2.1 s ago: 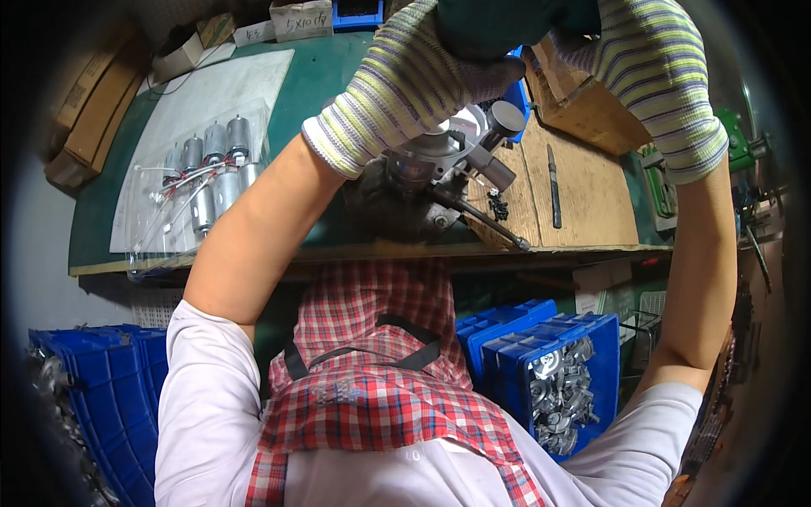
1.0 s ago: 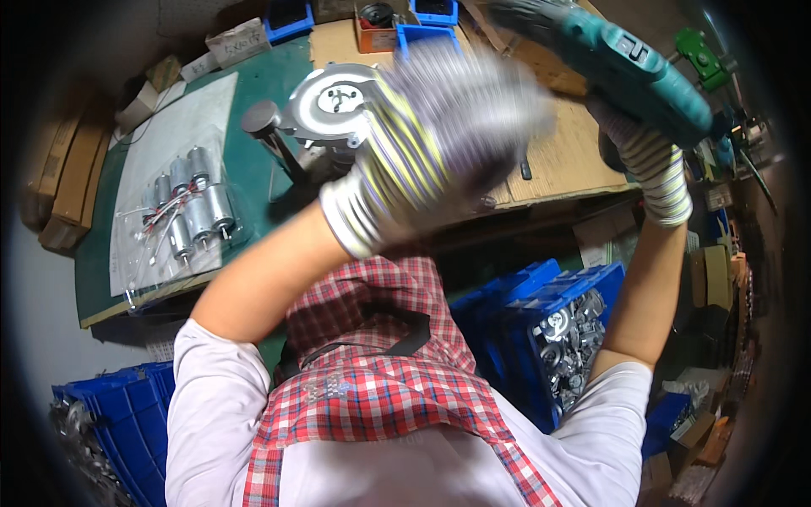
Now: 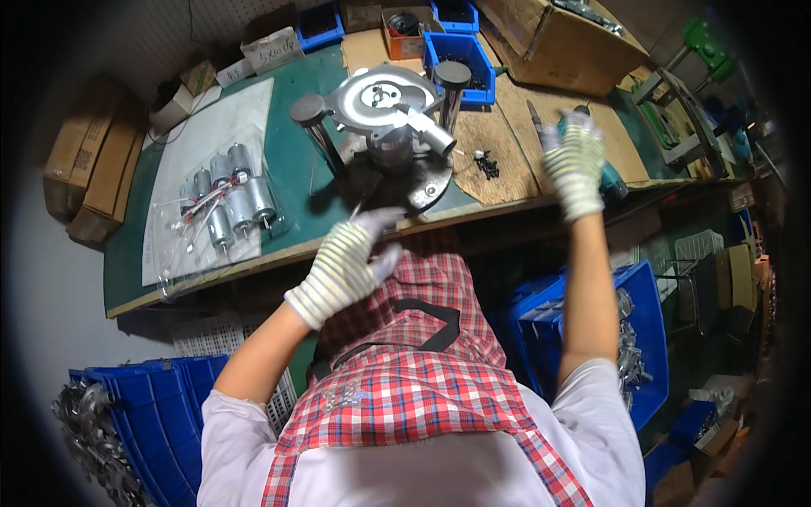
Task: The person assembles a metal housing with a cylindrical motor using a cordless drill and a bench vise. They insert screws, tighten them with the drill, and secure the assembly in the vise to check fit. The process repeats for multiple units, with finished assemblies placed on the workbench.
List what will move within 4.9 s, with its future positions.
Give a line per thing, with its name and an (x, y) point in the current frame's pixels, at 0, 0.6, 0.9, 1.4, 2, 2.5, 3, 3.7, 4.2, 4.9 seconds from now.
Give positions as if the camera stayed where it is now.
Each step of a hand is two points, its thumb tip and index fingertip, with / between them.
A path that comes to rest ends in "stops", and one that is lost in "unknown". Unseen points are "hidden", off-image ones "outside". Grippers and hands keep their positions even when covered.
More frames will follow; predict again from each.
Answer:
metal housing and motor assembly: (384, 104) (381, 97) (385, 98) (421, 119) (658, 350) hidden hidden hidden hidden hidden
metal vise lever: (361, 205) hidden hidden hidden (353, 228) stops
left hand: (401, 251)/(394, 226) (417, 146)/(400, 139) (414, 147)/(396, 136) (401, 140)/(384, 114) (392, 244)/(398, 202) (300, 207)/(297, 169) (201, 208)/(184, 198) (276, 223)/(260, 205) (270, 231)/(261, 216) (270, 226)/(259, 210)
right hand: (547, 127)/(560, 113) (387, 145)/(372, 183) (398, 152)/(381, 184) (409, 204)/(431, 176) (628, 347)/(636, 350) (597, 389)/(598, 373) (634, 311)/(636, 297) (595, 45)/(602, 21) (556, 0)/outside (285, 51)/(279, 49)

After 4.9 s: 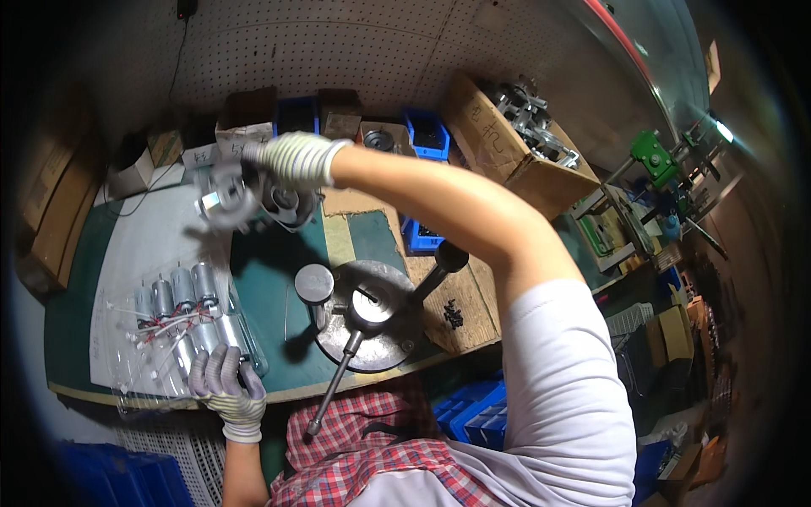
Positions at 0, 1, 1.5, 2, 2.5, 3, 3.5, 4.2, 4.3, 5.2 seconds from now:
round metal housing: (228, 196) (245, 217) stops
round metal housing: hidden hidden hidden (538, 103) (313, 167) (317, 209) (327, 224) stops
round metal housing: hidden hidden (526, 101) (576, 58) (296, 107) (308, 162) (320, 406) (305, 406) (301, 395) (336, 432)
silver cylindrical motor with wires: (144, 304) (144, 304) (144, 304) (144, 304) (144, 304) (144, 304) (144, 304) (120, 298) (122, 293) (106, 306)
left hand: (239, 364)/(229, 349) (237, 374)/(227, 358) (238, 373)/(230, 355) (244, 365)/(236, 345) (245, 361)/(240, 348) (247, 359)/(240, 345) (129, 307)/(119, 299) (119, 272)/(93, 260) (115, 275)/(88, 264) (108, 283)/(84, 271)
right hand: (266, 168)/(258, 160) (532, 92)/(538, 97) (543, 92)/(546, 103) (567, 83)/(587, 82) (341, 130)/(332, 114) (345, 167)/(329, 150) (368, 437)/(347, 369) (348, 415)/(347, 428) (334, 404)/(336, 422) (377, 440)/(364, 438)

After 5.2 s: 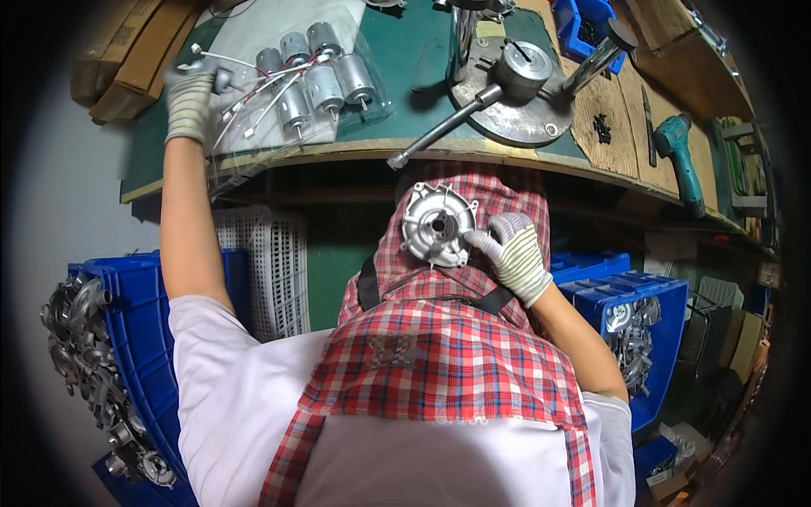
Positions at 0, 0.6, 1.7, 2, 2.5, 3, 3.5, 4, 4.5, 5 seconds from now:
metal vise lever: (444, 127) (444, 127) (444, 127) (444, 127) (445, 96) (427, 104) stops
round metal housing: (438, 224) (461, 245) (466, 253) (448, 277) (495, 244) (502, 205) (474, 215) (476, 218) (476, 217) (433, 179)
silver cylindrical motor with wires: (207, 76) (305, 115) (466, 221) (460, 236) (524, 214) hidden hidden hidden hidden hidden
left hand: (214, 60)/(185, 59) (308, 140)/(180, 70) (482, 257)/(472, 186) (470, 226)/(446, 169) (441, 131)/(438, 110) (477, 269)/(480, 198) (463, 226)/(462, 189) (464, 222)/(458, 186) (474, 224)/(470, 184) (423, 160)/(425, 133)
right hand: (481, 248)/(468, 237) (604, 258)/(641, 218) (465, 255)/(494, 195) (451, 264)/(472, 210) (544, 199)/(531, 209) (515, 213)/(494, 205) (482, 240)/(479, 225) (473, 261)/(473, 244) (474, 260)/(474, 243) (608, 156)/(614, 151)

